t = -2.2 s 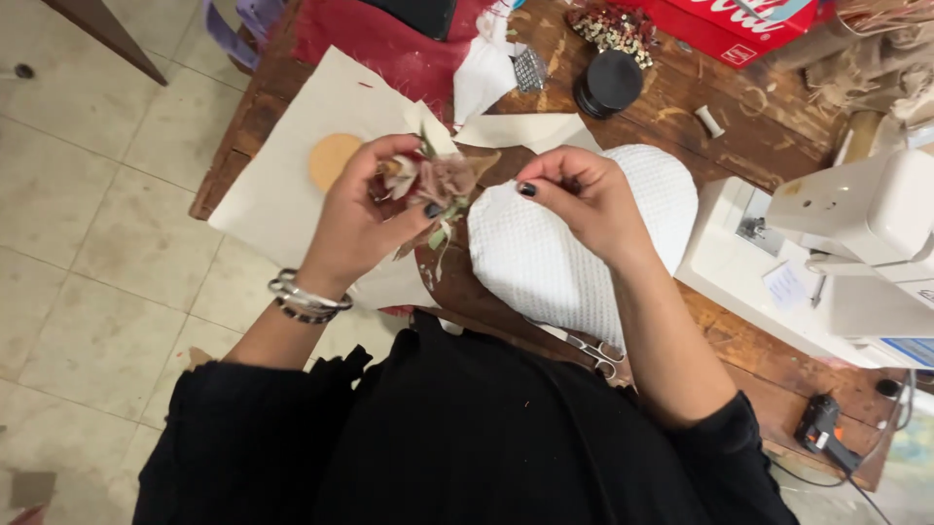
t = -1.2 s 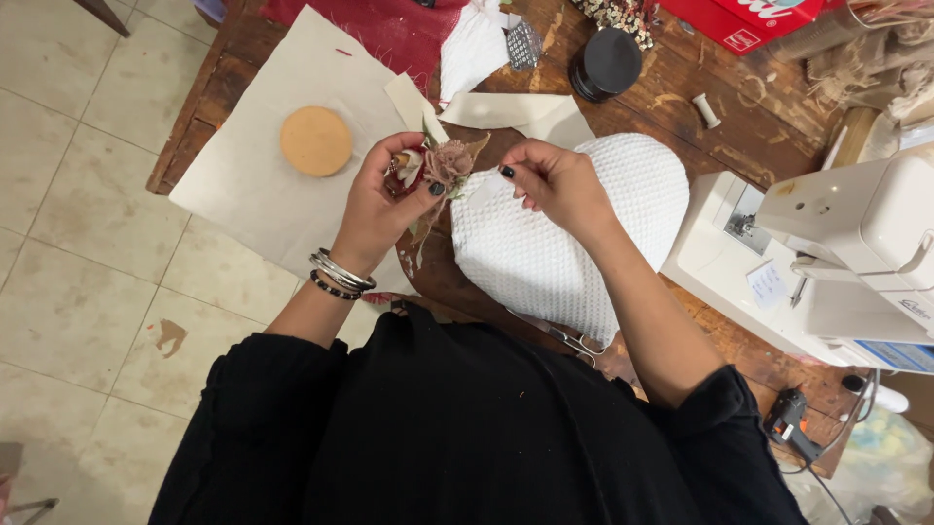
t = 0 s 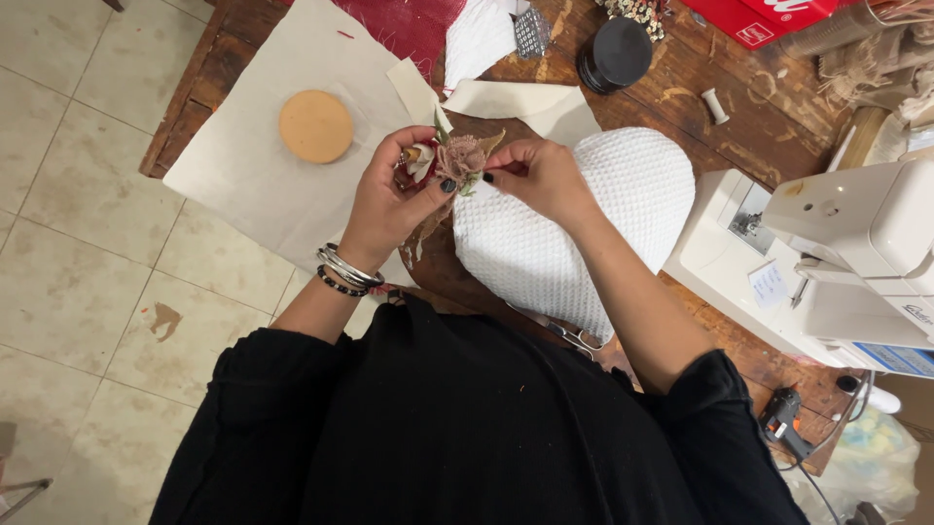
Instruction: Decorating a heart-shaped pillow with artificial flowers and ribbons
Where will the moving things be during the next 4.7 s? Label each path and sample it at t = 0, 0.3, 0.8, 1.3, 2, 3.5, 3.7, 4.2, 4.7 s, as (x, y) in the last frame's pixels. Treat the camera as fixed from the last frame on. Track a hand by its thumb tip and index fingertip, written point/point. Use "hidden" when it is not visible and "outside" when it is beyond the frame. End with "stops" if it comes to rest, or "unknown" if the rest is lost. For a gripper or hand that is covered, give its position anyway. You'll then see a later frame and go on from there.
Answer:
pink and red artificial flower cluster: (450, 160) (449, 161) (459, 165) (495, 178) (453, 155) (411, 150) (403, 159) stops
left hand: (455, 184)/(432, 132) (454, 184)/(432, 132) (463, 188)/(441, 137) (505, 205)/(486, 152) (467, 165)/(437, 129) (479, 198)/(480, 183) (472, 194)/(479, 187) (473, 181)/(471, 180) (471, 182)/(471, 183)
right hand: (486, 178)/(485, 167) (484, 179)/(482, 165) (494, 180)/(497, 168) (533, 181)/(529, 181) (509, 187)/(501, 173) (563, 286)/(573, 258) (493, 271)/(503, 219) (485, 235)/(492, 202) (485, 189)/(489, 200)

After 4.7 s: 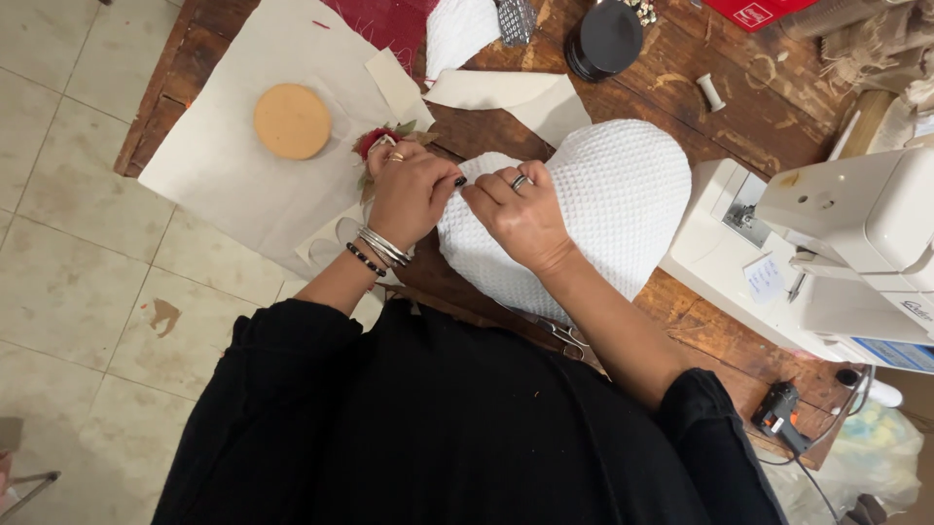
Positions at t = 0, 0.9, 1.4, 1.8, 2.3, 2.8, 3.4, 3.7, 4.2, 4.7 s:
small white ribbon strip: hidden (440, 293) hidden hidden hidden hidden (480, 270) (523, 270) (473, 240) (468, 199)
left hand: (456, 178)/(456, 179) (433, 273)/(443, 268) (470, 237)/(444, 228) (479, 233)/(467, 242) (477, 236)/(464, 238) (462, 220)/(434, 202) (406, 204)/(506, 193) (507, 275)/(537, 235) (456, 243)/(463, 235) (464, 210)/(459, 207)
right hand: (468, 186)/(473, 197) (487, 208)/(481, 212) (466, 223)/(464, 199) (483, 234)/(481, 214) (480, 208)/(475, 196) (507, 163)/(500, 136) (478, 295)/(482, 269) (543, 262)/(532, 262) (598, 282)/(586, 269) (723, 376)/(700, 382)

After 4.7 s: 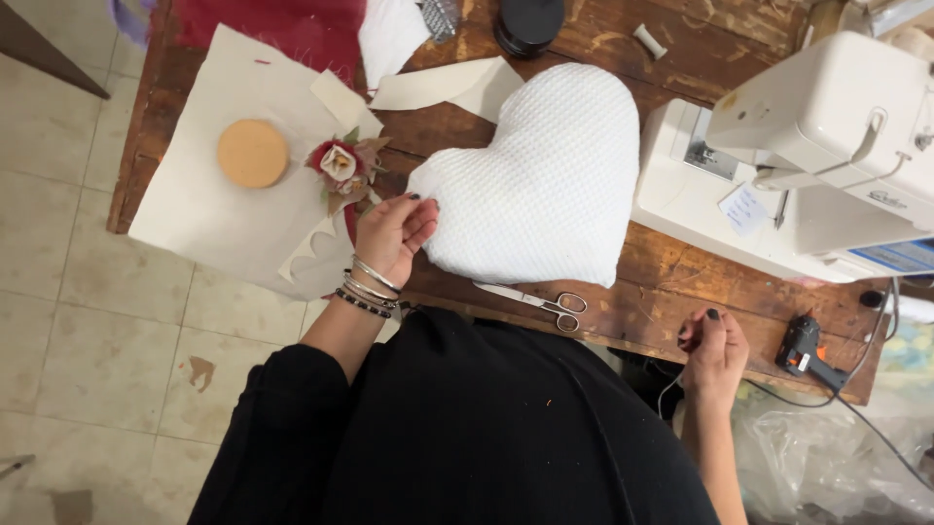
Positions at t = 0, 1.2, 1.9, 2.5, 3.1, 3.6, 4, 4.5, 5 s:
small white ribbon strip: (422, 185) (423, 181) (598, 230) (763, 276) (918, 376) outside outside outside (932, 367)
black and orange glue gun: (803, 350) (803, 350) (804, 348) (837, 388) (916, 455) (913, 448) (909, 439) (914, 447) (895, 435)
left hand: (420, 196)/(416, 196) (424, 196)/(415, 217) (498, 264)/(499, 252) (749, 278)/(755, 262) (900, 368)/(916, 359) (916, 374)/outside (920, 368)/outside (911, 358)/outside (907, 352)/(931, 345)
right hand: (716, 310)/(695, 321) (737, 311)/(733, 312) (826, 379)/(846, 355) (815, 411)/(845, 388) (889, 464)/(901, 447) (882, 450)/(901, 444) (878, 443)/(896, 440) (878, 448)/(901, 447) (863, 436)/(886, 434)

